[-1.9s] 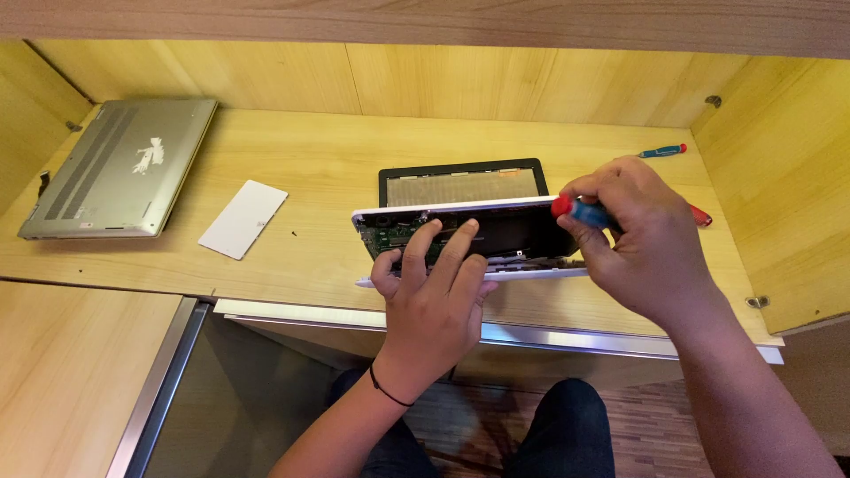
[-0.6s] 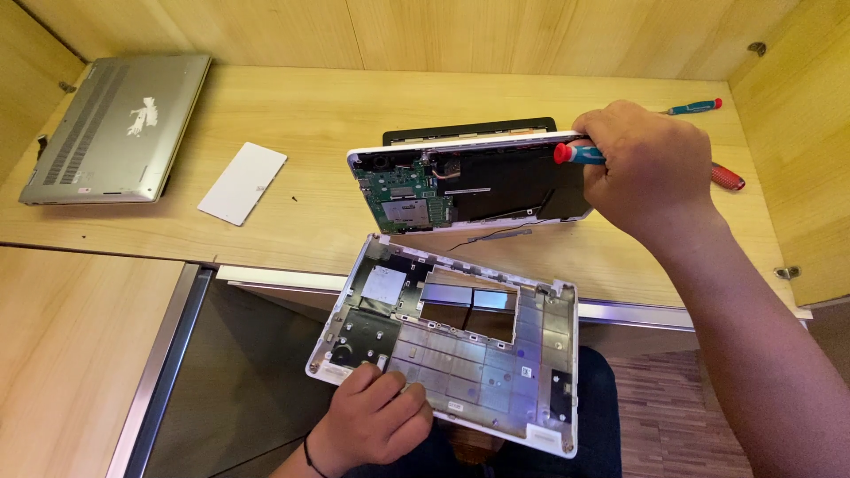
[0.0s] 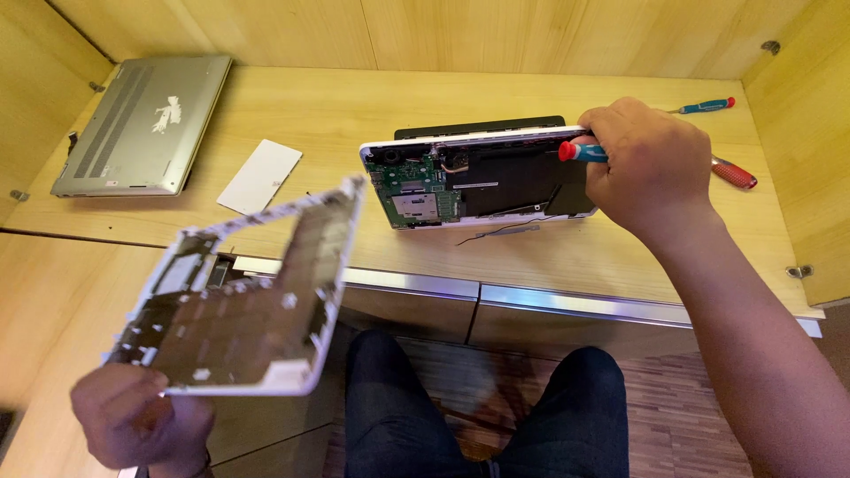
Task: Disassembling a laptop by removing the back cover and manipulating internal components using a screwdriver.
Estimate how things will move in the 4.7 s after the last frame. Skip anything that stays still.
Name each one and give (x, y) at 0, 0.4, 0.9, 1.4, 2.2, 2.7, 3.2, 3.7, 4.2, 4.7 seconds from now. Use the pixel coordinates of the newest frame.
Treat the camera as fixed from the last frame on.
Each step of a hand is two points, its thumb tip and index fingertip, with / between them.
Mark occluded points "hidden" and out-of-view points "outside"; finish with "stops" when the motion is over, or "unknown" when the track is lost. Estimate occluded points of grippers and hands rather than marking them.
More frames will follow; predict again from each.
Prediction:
white laptop: (481, 178) (486, 178) (489, 178) (485, 174) (488, 168) (500, 152) (488, 155) (488, 173) stops
laptop back cover: (239, 299) (181, 214) (211, 175) (210, 155) (233, 151) stops
teal screwdriver with red cap: (591, 153) (596, 163) (595, 165) (592, 162) (584, 130) (642, 127) (603, 163) (589, 175) (566, 235) (593, 213)
thin metal bracket strip: (511, 210) (511, 210) (511, 210) (511, 210) (511, 210) (511, 210) (511, 210) (511, 210) (511, 210) (517, 192)
thin black wire: (485, 235) (485, 235) (485, 235) (485, 235) (485, 235) (485, 235) (485, 235) (485, 235) (504, 223) (591, 157)
left hand: (184, 360)/(157, 388) (185, 294)/(193, 319) (184, 231)/(181, 216) (214, 192)/(217, 166) (387, 190)/(386, 166) (389, 170)/(393, 155) (393, 161)/(398, 158) (402, 174)/(398, 158) (398, 177)/(402, 162) (492, 199)/(492, 189)
right hand: (609, 156)/(586, 133) (603, 145)/(587, 134) (593, 141)/(582, 127) (589, 132)/(581, 125) (599, 136)/(575, 99) (619, 115)/(640, 72) (590, 164)/(590, 151) (589, 183)/(586, 168) (553, 225)/(553, 218) (584, 211)/(582, 204)

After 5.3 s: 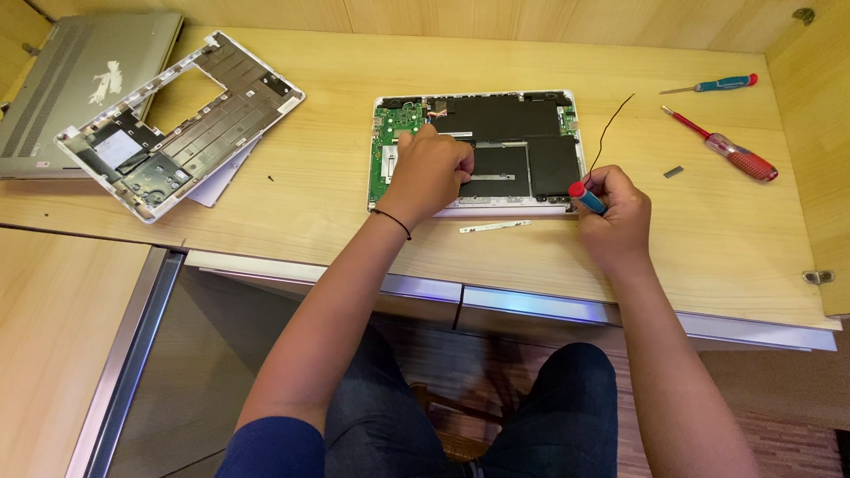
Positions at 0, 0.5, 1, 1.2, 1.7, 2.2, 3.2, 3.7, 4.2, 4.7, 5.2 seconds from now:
teal screwdriver with red cap: (591, 200) (590, 199) (589, 201) (587, 201) (589, 200) (537, 230) (507, 168) (509, 176) stops
thin metal bracket strip: (489, 178) (495, 189) (495, 197) (494, 198) (490, 193) (477, 193) (474, 185) (475, 189) (471, 192) (476, 187) (476, 196)
thin black wire: (603, 135) (598, 131) (578, 125) (576, 125) (575, 126) hidden hidden hidden hidden hidden hidden
left hand: (461, 178)/(465, 176) (470, 185)/(467, 183) (472, 189)/(470, 187) (471, 191)/(473, 189) (464, 189)/(465, 190) (435, 197)/(438, 190) (438, 194)/(443, 182) (446, 201)/(449, 178) (432, 213)/(444, 185) (430, 208)/(447, 190) (448, 198)/(447, 184)
right hand: (579, 200)/(582, 190) (577, 199)/(581, 191) (577, 199)/(577, 188) (577, 198)/(576, 189) (577, 197)/(576, 190) (545, 206)/(534, 202) (507, 176)/(502, 169) (512, 184)/(504, 183) (504, 186)/(499, 182) (513, 179)/(510, 181) (506, 186)/(505, 188)

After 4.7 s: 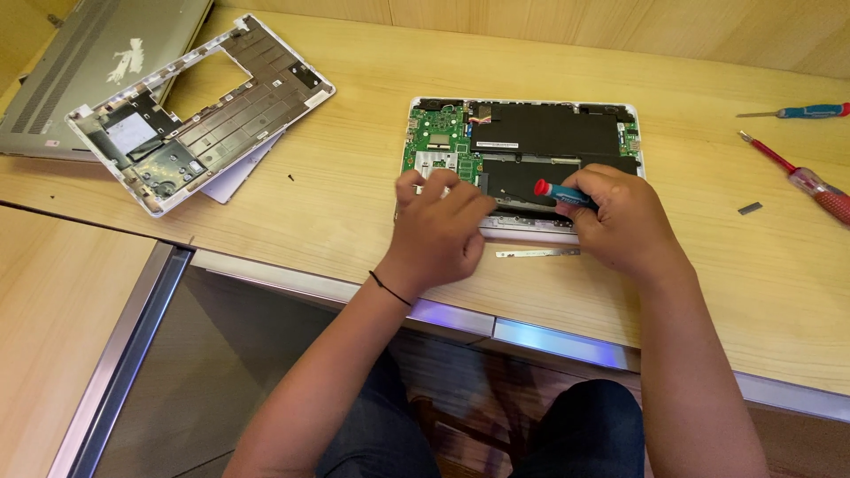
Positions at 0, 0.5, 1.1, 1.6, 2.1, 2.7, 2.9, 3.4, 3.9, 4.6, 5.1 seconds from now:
teal screwdriver with red cap: (568, 195) (563, 200) (564, 202) (562, 199) (554, 206) (580, 203) (605, 191) (583, 207) stops
left hand: (469, 228)/(492, 210) (492, 219)/(493, 203) (492, 217)/(495, 215) (490, 220)/(494, 213) (490, 221)/(493, 215) (494, 214)/(490, 216) (495, 216)/(489, 218) (494, 213)/(490, 217) (491, 212)/(485, 218) (485, 221)/(486, 218) (485, 218)/(487, 217)
right hand: (567, 202)/(563, 204) (559, 210)/(557, 212) (566, 214)/(560, 211) (565, 210)/(559, 204) (557, 219)/(552, 203) (566, 220)/(564, 204) (586, 209)/(581, 198) (577, 225)/(566, 210) (577, 227)/(566, 211) (577, 232)/(567, 220) (583, 225)/(571, 221)

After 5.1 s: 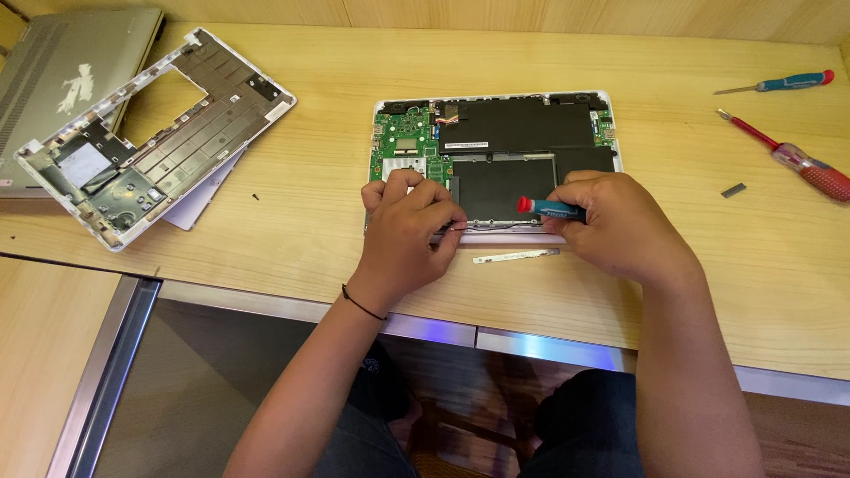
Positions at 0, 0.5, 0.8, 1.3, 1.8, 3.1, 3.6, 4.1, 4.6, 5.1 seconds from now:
white laptop: (494, 166) (494, 166) (494, 166) (494, 166) (494, 166) (494, 166) (494, 166) (489, 170) (497, 187) (504, 196)
teal screwdriver with red cap: (555, 208) (559, 208) (558, 208) (559, 209) (570, 202) (608, 138) (606, 140) (609, 145) (625, 156) (644, 141)
thin metal bracket strip: (515, 256) (515, 256) (515, 256) (515, 256) (515, 256) (532, 261) (343, 81) (342, 99) stops
thin black wire: (502, 228) (503, 229) (502, 229) (503, 229) (498, 229) (617, 90) (623, 101) (571, 169) (526, 229) (526, 229)
left hand: (457, 225)/(458, 225) (457, 227)/(458, 226) (459, 225)/(458, 225) (458, 222)/(459, 223) (441, 229)/(438, 233) (498, 262)/(496, 259) (325, 110)/(316, 112) (379, 125)/(369, 107) (388, 134)/(393, 113) (377, 148)/(390, 132)
right hand: (559, 225)/(546, 221) (556, 220)/(547, 222) (554, 220)/(546, 220) (553, 221)/(541, 216) (554, 238)/(559, 226) (600, 151)/(608, 155) (598, 163)/(618, 145) (604, 164)/(620, 151) (622, 177)/(629, 163) (638, 168)/(643, 138)

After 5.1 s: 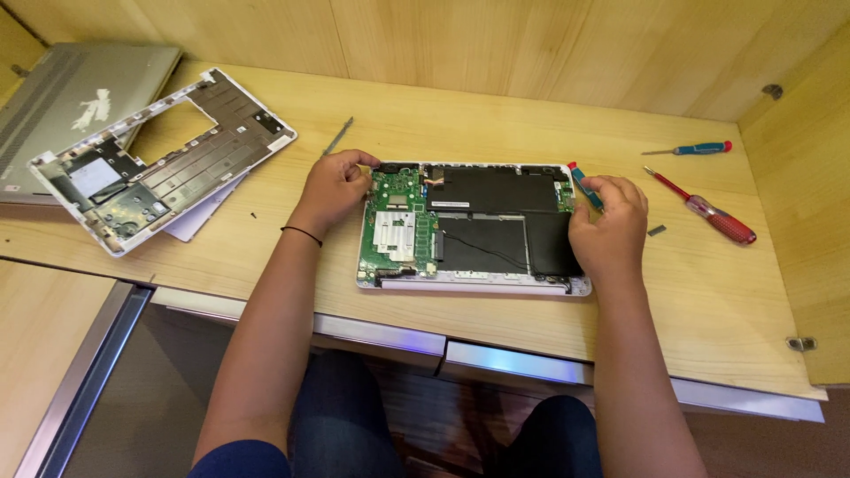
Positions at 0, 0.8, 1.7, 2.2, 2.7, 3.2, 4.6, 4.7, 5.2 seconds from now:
large red screwdriver: (707, 210) (738, 200) (639, 150) (621, 180) (640, 190) (568, 210) stops
thin black wire: (487, 251) (487, 251) (487, 251) (487, 251) (487, 251) (459, 242) (445, 286) stops
left hand: (366, 181)/(378, 168) (385, 191)/(393, 165) (377, 170)/(386, 158) (377, 169)/(387, 160) (374, 170)/(385, 161) (379, 172)/(386, 162) (371, 165)/(384, 162) stops
right hand: (581, 209)/(583, 186) (739, 225)/(747, 212) (671, 137)/(688, 132) (625, 161)/(646, 138) (642, 203)/(654, 185) (457, 251)/(457, 238) (445, 274)/(440, 285) stops

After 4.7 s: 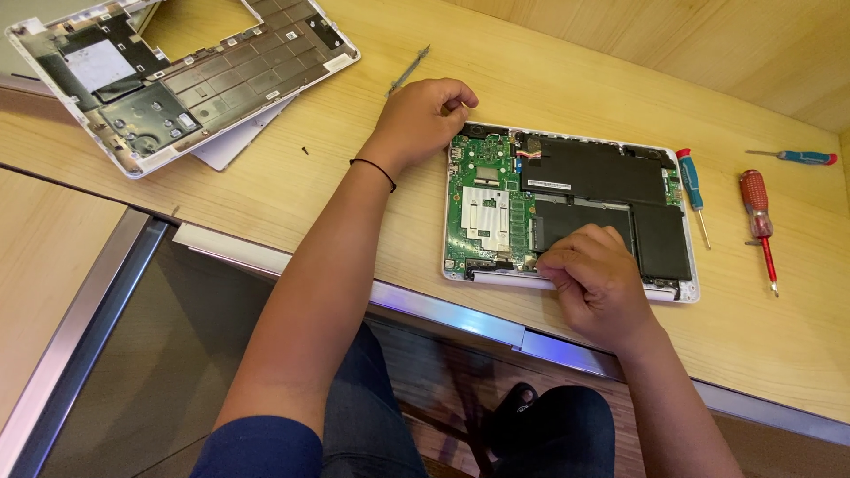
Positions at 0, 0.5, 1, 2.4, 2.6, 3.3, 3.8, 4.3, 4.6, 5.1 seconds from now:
large red screwdriver: (760, 224) (760, 224) (760, 224) (760, 224) (760, 224) (760, 224) (790, 200) outside (774, 115) (775, 107)
thin black wire: (534, 271) (534, 271) (534, 270) hidden hidden (577, 276) stops
small gray rectangular piece: (753, 243) (753, 243) (753, 243) (753, 243) (753, 243) (753, 228) (753, 216) (726, 107) (653, 148) (656, 149)
left hand: (460, 110)/(474, 111) (458, 111)/(475, 109) (458, 109)/(474, 109) (466, 118)/(475, 124) (468, 121)/(477, 125) (474, 124)/(480, 124) (474, 125)/(482, 125) (477, 130)/(485, 124) (509, 157)/(529, 141) (514, 157)/(523, 150)
right hand: (546, 261)/(540, 272) (550, 262)/(541, 272) (540, 271)/(537, 268) (536, 279)/(543, 282) (522, 277)/(548, 288) (787, 172)/(770, 191) (782, 168)/(798, 148) outside/(821, 72) (662, 116)/(744, 72) (675, 110)/(746, 60)

